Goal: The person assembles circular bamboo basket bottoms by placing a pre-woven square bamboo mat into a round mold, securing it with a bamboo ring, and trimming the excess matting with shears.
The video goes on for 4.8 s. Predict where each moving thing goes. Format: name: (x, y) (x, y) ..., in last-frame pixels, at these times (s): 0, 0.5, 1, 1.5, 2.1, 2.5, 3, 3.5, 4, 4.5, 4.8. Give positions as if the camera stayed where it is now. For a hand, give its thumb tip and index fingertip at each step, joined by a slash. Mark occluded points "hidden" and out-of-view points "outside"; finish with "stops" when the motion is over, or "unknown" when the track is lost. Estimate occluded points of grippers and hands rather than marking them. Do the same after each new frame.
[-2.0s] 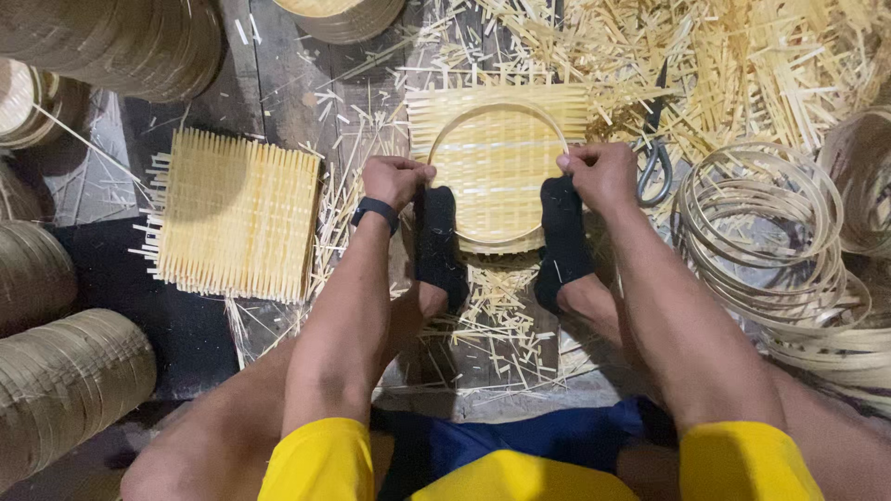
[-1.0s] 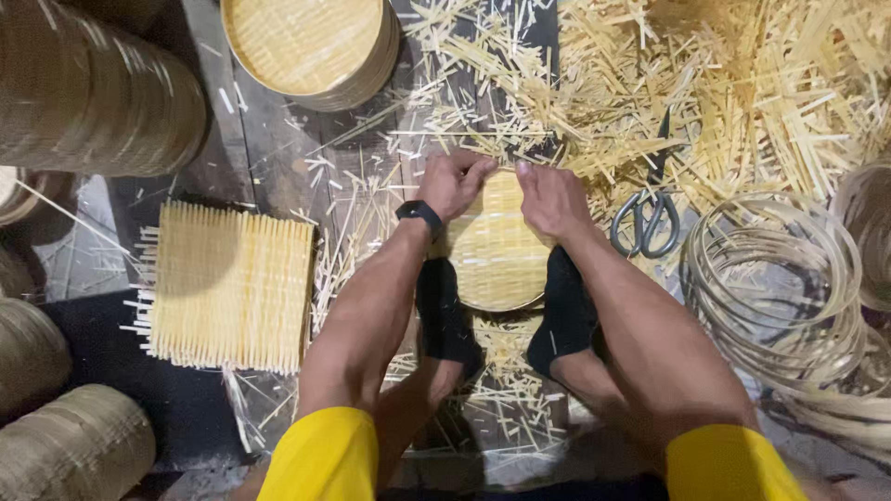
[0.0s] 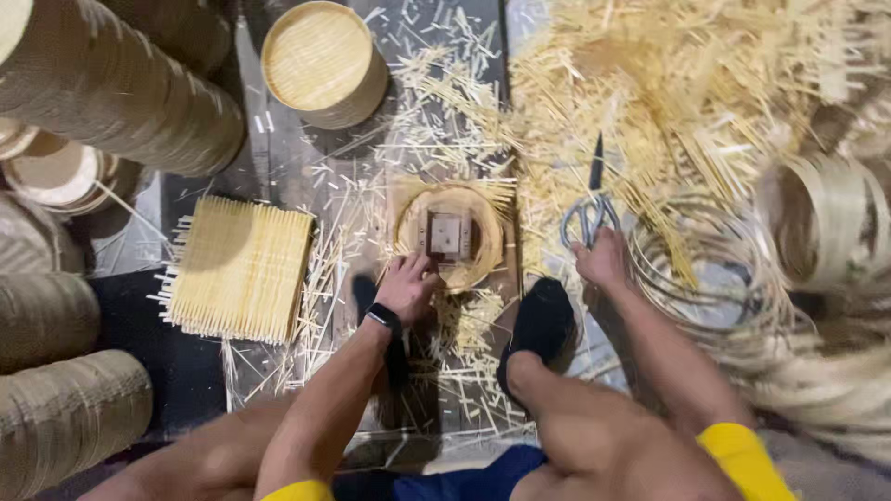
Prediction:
woven bamboo mat: (451, 234) (459, 216) (466, 236) (471, 238) (477, 242) (473, 242) (468, 240) (461, 242) stops
thin bamboo ring: (451, 237) (460, 217) (469, 235) (472, 237) (478, 242) (475, 241) (469, 240) (465, 242) stops
round wooden mold: (450, 234) (464, 215) (473, 232) (473, 236) (480, 240) (476, 239) (470, 239) (466, 241) stops
large metal shears: (592, 202) (591, 232) (536, 230) (543, 222) (533, 216) (530, 218) (537, 220) (536, 222) (524, 211) (530, 216) (517, 213)
left hand: (438, 294)/(441, 269) (482, 241)/(435, 186) (497, 260)/(460, 199) (483, 265)/(479, 209) (492, 245)/(460, 197) (506, 244)/(468, 204) (490, 267)/(484, 218) (495, 240)/(436, 210) (494, 264)/(481, 209) (483, 265)/(494, 214) (492, 238)/(464, 199)
right hand: (574, 244)/(598, 233) (573, 259)/(575, 257) (553, 244)/(571, 226) (552, 234)/(573, 224) (542, 230)/(567, 213) (539, 228)/(563, 221) (553, 232)/(569, 232) (544, 239)/(559, 211) (530, 221)/(557, 201) (549, 230)/(557, 234) (542, 223)/(553, 214)

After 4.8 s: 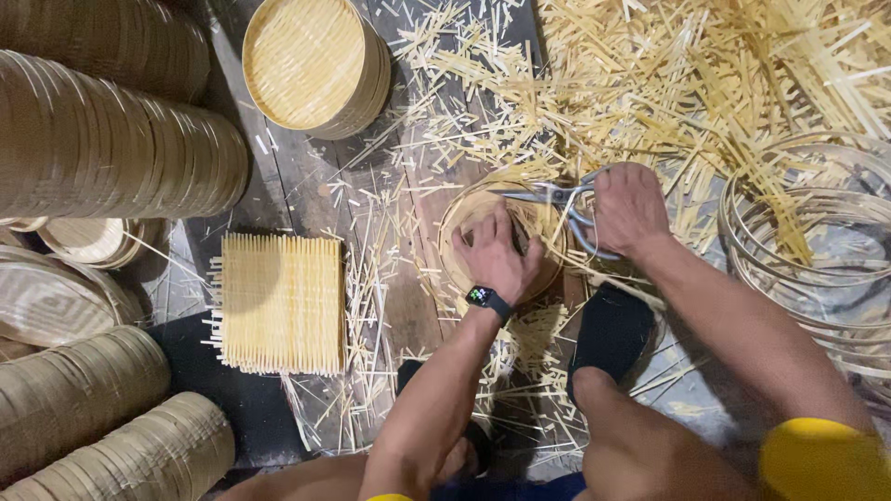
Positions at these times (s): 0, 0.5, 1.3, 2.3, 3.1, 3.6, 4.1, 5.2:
woven bamboo mat: (500, 242) (499, 249) hidden hidden hidden hidden hidden (472, 227)
thin bamboo ring: (501, 244) (499, 249) (506, 248) (522, 242) (527, 254) (527, 245) (512, 245) (472, 227)
round wooden mold: (503, 244) (499, 250) (508, 247) (531, 241) (529, 256) (523, 249) (507, 258) (634, 202)
large metal shears: (565, 199) (580, 204) (650, 177) (663, 138) (645, 126) stops
left hand: (537, 240)/(497, 197) (527, 278)/(531, 225) (523, 244)/(520, 245) (518, 183)/(508, 176) (472, 231)/(459, 229) (461, 257)/(472, 262) (470, 270)/(470, 276) (525, 228)/(495, 209)
right hand: (598, 204)/(612, 191) (611, 214)/(625, 201) (640, 194)/(676, 203) (650, 177)/(674, 146) (584, 261)/(588, 258) (577, 271)/(576, 274) (572, 259)/(602, 240) (616, 223)/(701, 168)

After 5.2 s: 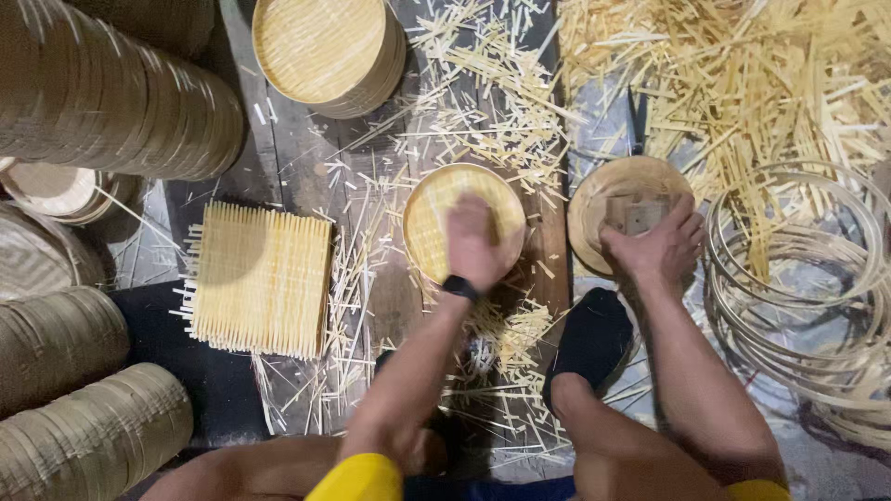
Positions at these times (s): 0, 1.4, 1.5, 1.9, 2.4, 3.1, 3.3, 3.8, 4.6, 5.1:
woven bamboo mat: (462, 223) (297, 15) (296, 18) (315, 56) stops
thin bamboo ring: (462, 223) (297, 15) (296, 18) (315, 56) stops
round wooden mold: (633, 216) (604, 195) (604, 197) (501, 213) (441, 275) (441, 275) hidden hidden hidden hidden
woven bamboo mat: (262, 278) (262, 278) (262, 278) (262, 278) (272, 284) (414, 221) (481, 240) (480, 231) (490, 246) (490, 246)
thin bamboo ring: hidden hidden hidden hidden hidden hidden hidden hidden (868, 337) (627, 329)
left hand: (516, 230)/(488, 208) (337, 106)/(343, 81) (332, 103)/(337, 73) (465, 200)/(476, 196) (345, 266)/(317, 246) (412, 294)/(416, 271) (480, 326)/(486, 295) (422, 255)/(410, 258) (378, 232)/(349, 220) (465, 262)/(506, 236)
right hand: (603, 235)/(687, 192) (594, 230)/(672, 175) (596, 230)/(673, 175) (595, 213)/(575, 207) (558, 257)/(552, 260) (581, 237)/(553, 244) (537, 244)/(539, 231) (536, 249)/(552, 233) (832, 325)/(835, 310) (816, 398)/(821, 339)

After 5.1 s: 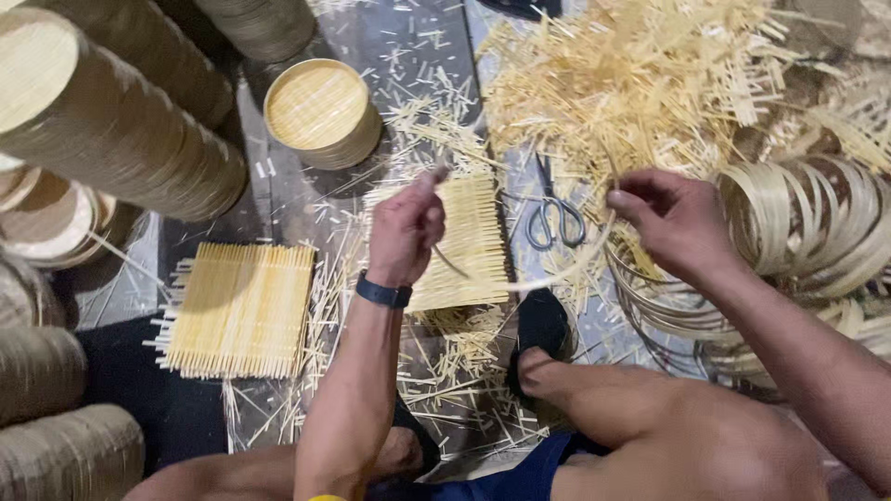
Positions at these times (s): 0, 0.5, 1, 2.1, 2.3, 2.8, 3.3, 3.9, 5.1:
woven bamboo mat: (452, 244) (452, 244) (452, 244) (452, 244) (452, 244) (452, 244) (452, 244) (452, 244) (432, 242)
thin bamboo ring: (522, 202) (493, 317) (437, 222) (426, 227) (431, 246) (426, 253) (430, 257) (431, 261) (430, 252)
left hand: (426, 180)/(448, 172) (401, 184)/(426, 254) (355, 200)/(380, 201) (346, 218)/(363, 220) (370, 248)/(369, 248) (374, 264)/(366, 261) (379, 269)/(374, 269) (377, 274)/(373, 273) (413, 204)/(417, 204)
right hand: (605, 196)/(604, 182) (438, 243)/(450, 240) (486, 163)/(478, 168) (495, 193)/(488, 202) (480, 225)/(481, 217) (474, 237)/(475, 230) (476, 240)/(478, 233) (478, 242)/(482, 237) (418, 271)/(421, 240)

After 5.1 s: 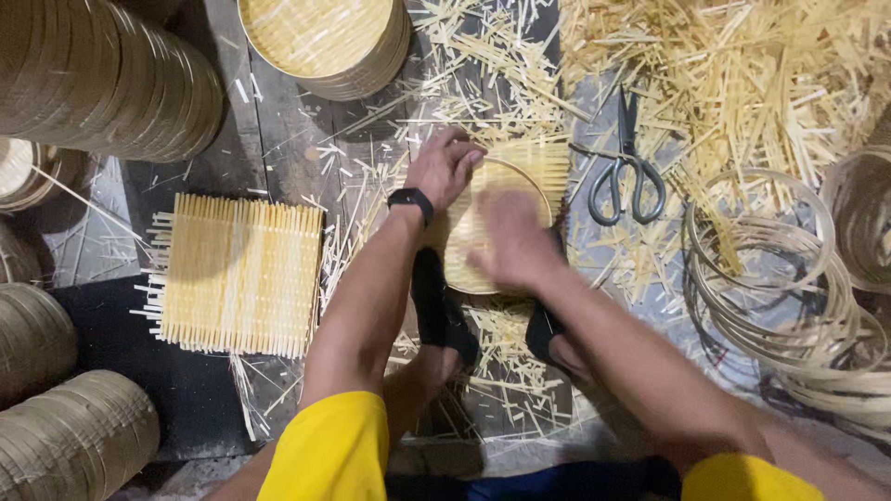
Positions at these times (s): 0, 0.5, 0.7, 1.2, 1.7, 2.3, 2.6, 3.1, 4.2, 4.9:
round wooden mold: hidden hidden hidden (475, 231) (493, 231) (510, 238) (518, 243) (516, 251) (506, 249) (502, 256)
large metal shears: (626, 161) (626, 161) (626, 161) (626, 161) (632, 202) (595, 230) (586, 215) (601, 218) (586, 214) (580, 215)
woven bamboo mat: (494, 213) (490, 228) (483, 231) (480, 239) (498, 231) (515, 238) (524, 243) (523, 254) (510, 251) (504, 256)
thin bamboo ring: (490, 225) (490, 236) (482, 231) (475, 237) (489, 234) (509, 239) (515, 244) (514, 253) (506, 249) (502, 256)
left hand: (476, 155)/(479, 153) (479, 149)/(473, 167) (499, 195)/(472, 165) (458, 294)/(463, 280) (511, 255)/(457, 195) (537, 257)/(498, 193) (542, 264)/(511, 199) (534, 288)/(532, 222) (534, 274)/(516, 213) (510, 300)/(538, 251)
right hand: (473, 251)/(481, 208) (511, 156)/(514, 189) (581, 135)/(593, 152) (619, 240)/(637, 230) (616, 237)/(619, 228) (596, 245)/(611, 228) (589, 228)/(601, 211) (601, 231)/(615, 219) (586, 228)/(604, 228) (585, 228)/(590, 230)

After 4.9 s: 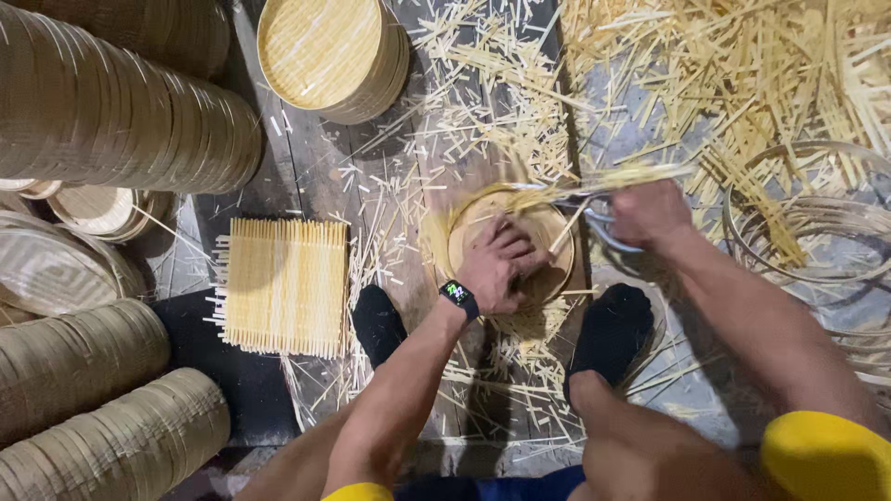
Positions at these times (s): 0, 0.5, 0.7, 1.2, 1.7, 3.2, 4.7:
round wooden mold: (511, 248) (513, 245) (513, 243) (515, 248) (511, 246) (519, 252) (530, 259)
large metal shears: (582, 199) (586, 203) (579, 208) (581, 202) (594, 205) (653, 173) (670, 180)
thin bamboo ring: (511, 248) (513, 245) (513, 243) (515, 248) (511, 246) (519, 252) (531, 261)
left hand: (523, 292)/(548, 240) (540, 264)/(502, 208) (543, 264)/(504, 208) (538, 275)/(521, 210) (552, 259)/(495, 210) (541, 261)/(545, 231) (471, 243)/(465, 241)
right hand: (613, 210)/(621, 211) (613, 212)/(632, 201) (602, 234)/(634, 206) (611, 215)/(627, 205) (623, 210)/(636, 209) (646, 211)/(679, 192) (590, 262)/(593, 256)

